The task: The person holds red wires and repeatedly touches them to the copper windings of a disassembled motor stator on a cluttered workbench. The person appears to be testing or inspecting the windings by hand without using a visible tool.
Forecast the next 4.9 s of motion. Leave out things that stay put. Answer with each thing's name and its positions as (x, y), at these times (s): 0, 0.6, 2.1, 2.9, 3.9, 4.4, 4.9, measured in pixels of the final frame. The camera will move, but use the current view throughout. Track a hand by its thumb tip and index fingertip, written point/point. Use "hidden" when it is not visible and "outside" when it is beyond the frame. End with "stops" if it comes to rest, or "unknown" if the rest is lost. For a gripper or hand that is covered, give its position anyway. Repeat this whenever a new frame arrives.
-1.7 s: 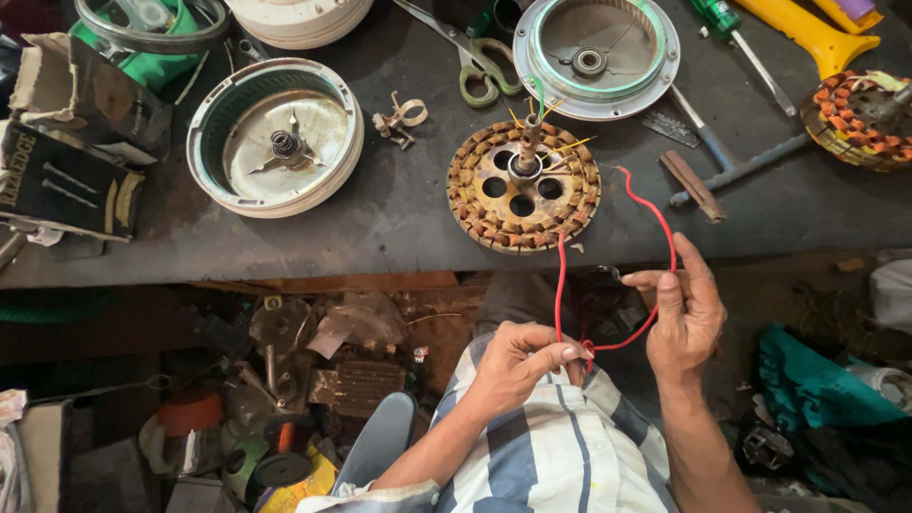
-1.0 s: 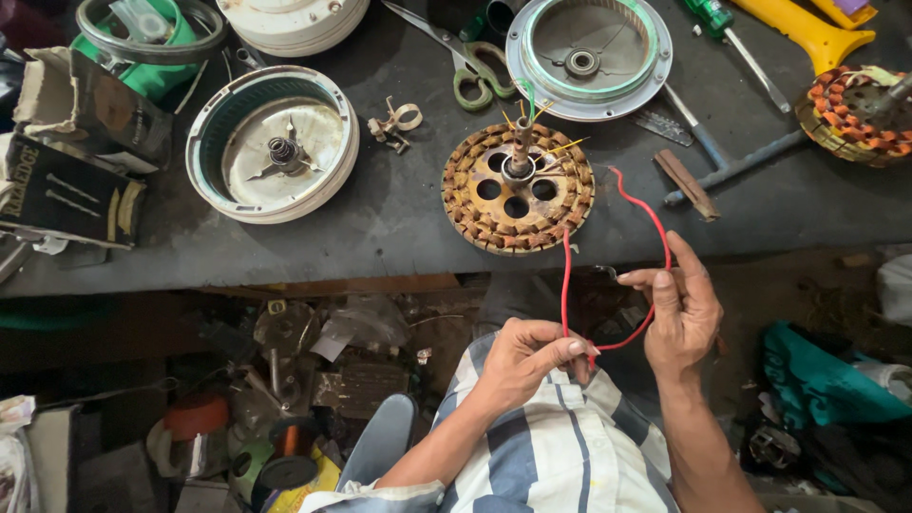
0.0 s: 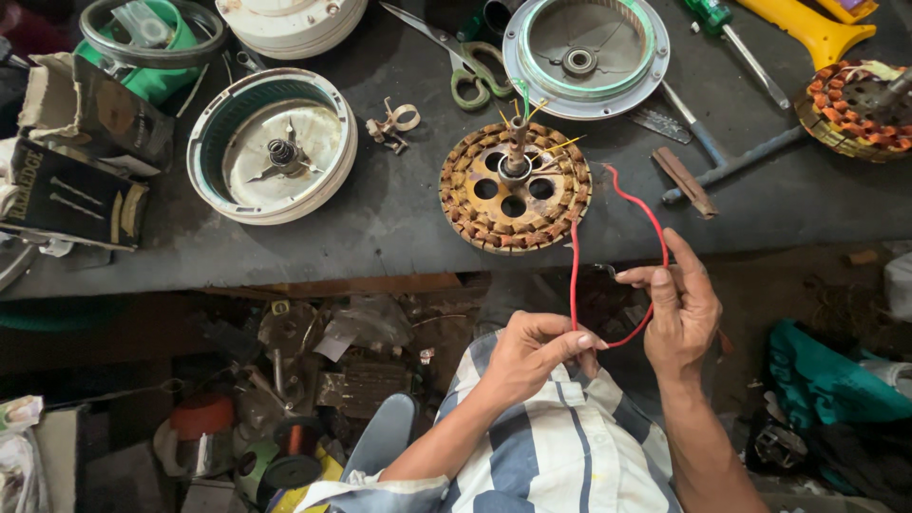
red test wires: (621, 342) (622, 342) (630, 339) (636, 331) stops
left hand: (588, 335)/(599, 350) (594, 326)/(604, 339) (610, 318)/(620, 329) (619, 300)/(632, 313) (614, 298)/(625, 313) (618, 301)/(629, 315) (622, 300)/(632, 312)

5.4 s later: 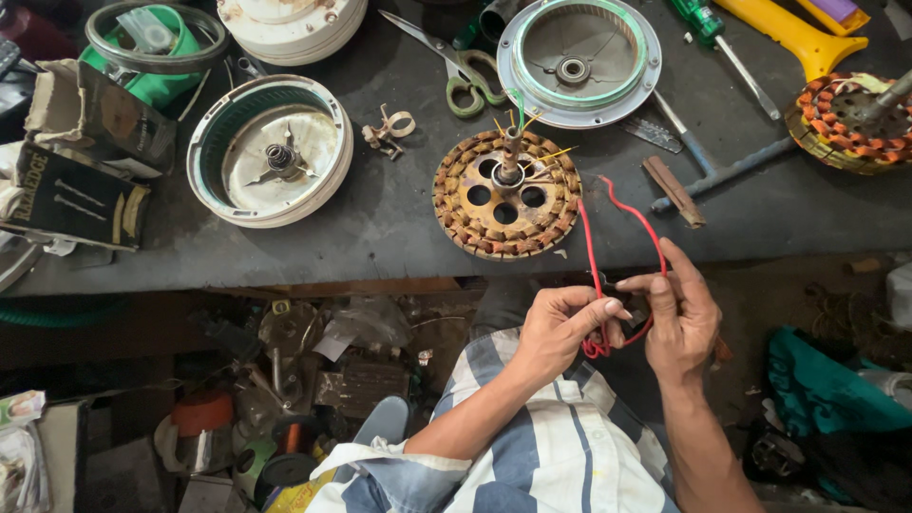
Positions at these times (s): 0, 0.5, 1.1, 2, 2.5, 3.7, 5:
red test wires: (631, 339) (631, 339) (630, 340) (630, 343) (635, 345) (624, 352) (627, 367)
left hand: (612, 304)/(624, 318) (614, 307)/(624, 319) (611, 305)/(623, 318) (607, 304)/(619, 319) (617, 327)/(625, 339) (601, 374)/(590, 363) (491, 243)/(420, 156)
right hand: (656, 277)/(664, 241) (656, 275)/(663, 239) (656, 276)/(661, 240) (657, 277)/(663, 241) (661, 303)/(651, 283) (625, 359)/(654, 331) (631, 365)/(660, 344)

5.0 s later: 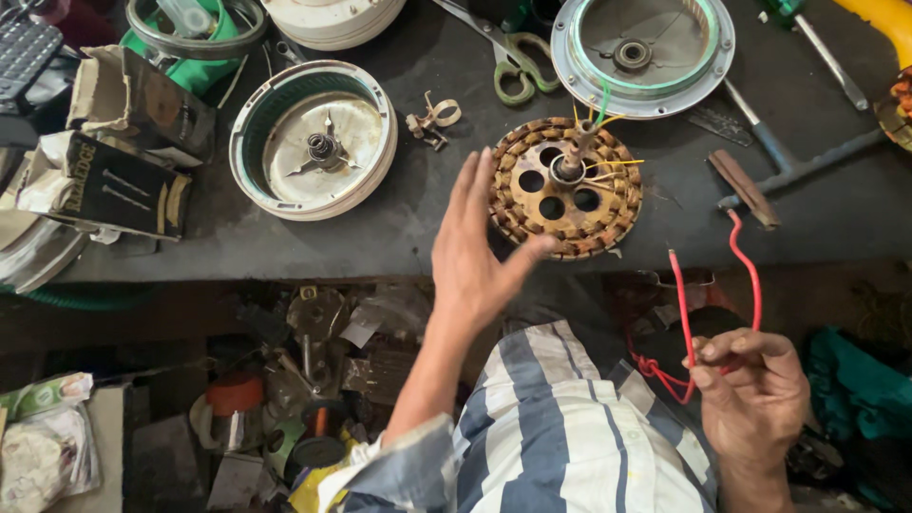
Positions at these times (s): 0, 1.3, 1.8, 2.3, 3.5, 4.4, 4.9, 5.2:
left hand: (551, 241)/(480, 149) (568, 260)/(525, 217) (573, 269)/(523, 219) (571, 260)/(526, 215) (607, 252)/(616, 218) (600, 266)/(591, 228) (614, 253)/(611, 215) (613, 251)/(618, 225)

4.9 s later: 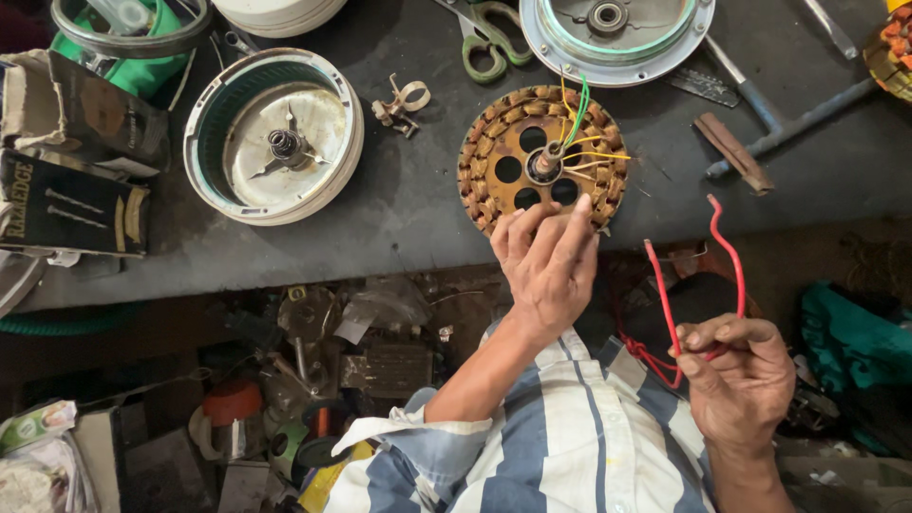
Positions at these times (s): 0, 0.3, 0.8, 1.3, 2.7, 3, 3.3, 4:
red test wires: (678, 365) (679, 366) (684, 364) (607, 351) (616, 368) (611, 367) stops
left hand: (593, 234)/(585, 196) (591, 232)/(594, 206) (570, 282)/(562, 239) (620, 405)/(622, 323) (545, 352)/(573, 335) (546, 355)/(574, 339) stops
right hand: (683, 360)/(716, 339) (686, 361)/(719, 339) (690, 360)/(726, 340) (607, 360)/(643, 338) (676, 318)/(688, 280) (673, 315)/(684, 278) stops

